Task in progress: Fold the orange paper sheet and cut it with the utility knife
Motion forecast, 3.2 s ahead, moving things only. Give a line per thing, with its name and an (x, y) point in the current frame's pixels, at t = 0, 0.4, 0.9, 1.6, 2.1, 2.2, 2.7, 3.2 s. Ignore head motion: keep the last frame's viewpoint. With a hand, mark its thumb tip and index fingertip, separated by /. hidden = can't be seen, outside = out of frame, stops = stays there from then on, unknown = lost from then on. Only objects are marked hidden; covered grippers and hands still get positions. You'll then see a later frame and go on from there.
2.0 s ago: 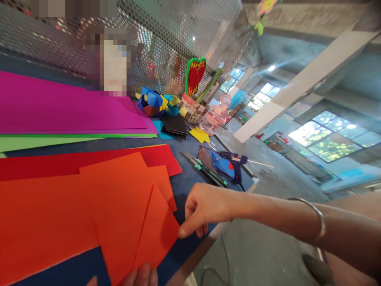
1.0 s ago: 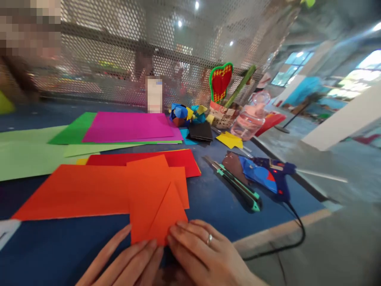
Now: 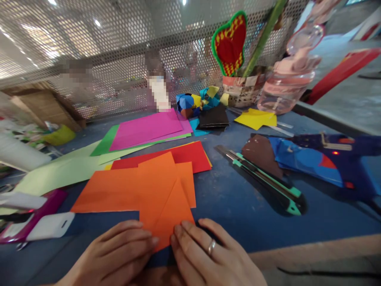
small orange paper sheet: (164, 200) (164, 201) (163, 202) (159, 204) (161, 200) (160, 196) (152, 194) (150, 192)
left hand: (138, 280)/(154, 258) outside/(147, 259) outside/(144, 263) (112, 285)/(136, 255) (148, 238)/(169, 225) (148, 233)/(168, 225) (148, 224)/(170, 225) (153, 225)/(173, 225)
right hand: (179, 261)/(171, 240) (175, 260)/(171, 238) (173, 261)/(170, 238) (172, 264)/(168, 240) (177, 245)/(176, 249) (171, 242)/(175, 248) (148, 262)/(161, 256) (138, 259)/(163, 253)

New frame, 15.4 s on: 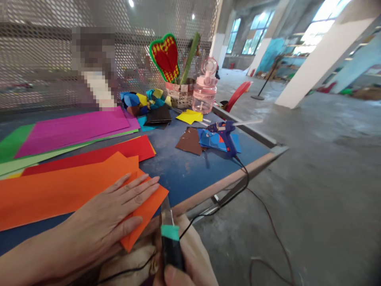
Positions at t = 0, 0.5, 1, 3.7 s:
small orange paper sheet: (138, 205) (139, 206) (137, 202) (101, 189)
black and green utility knife: hidden hidden (193, 202) (187, 150)
left hand: (138, 219)/(160, 194) (137, 223)/(161, 193) (143, 216)/(156, 183) (47, 197)/(83, 160)

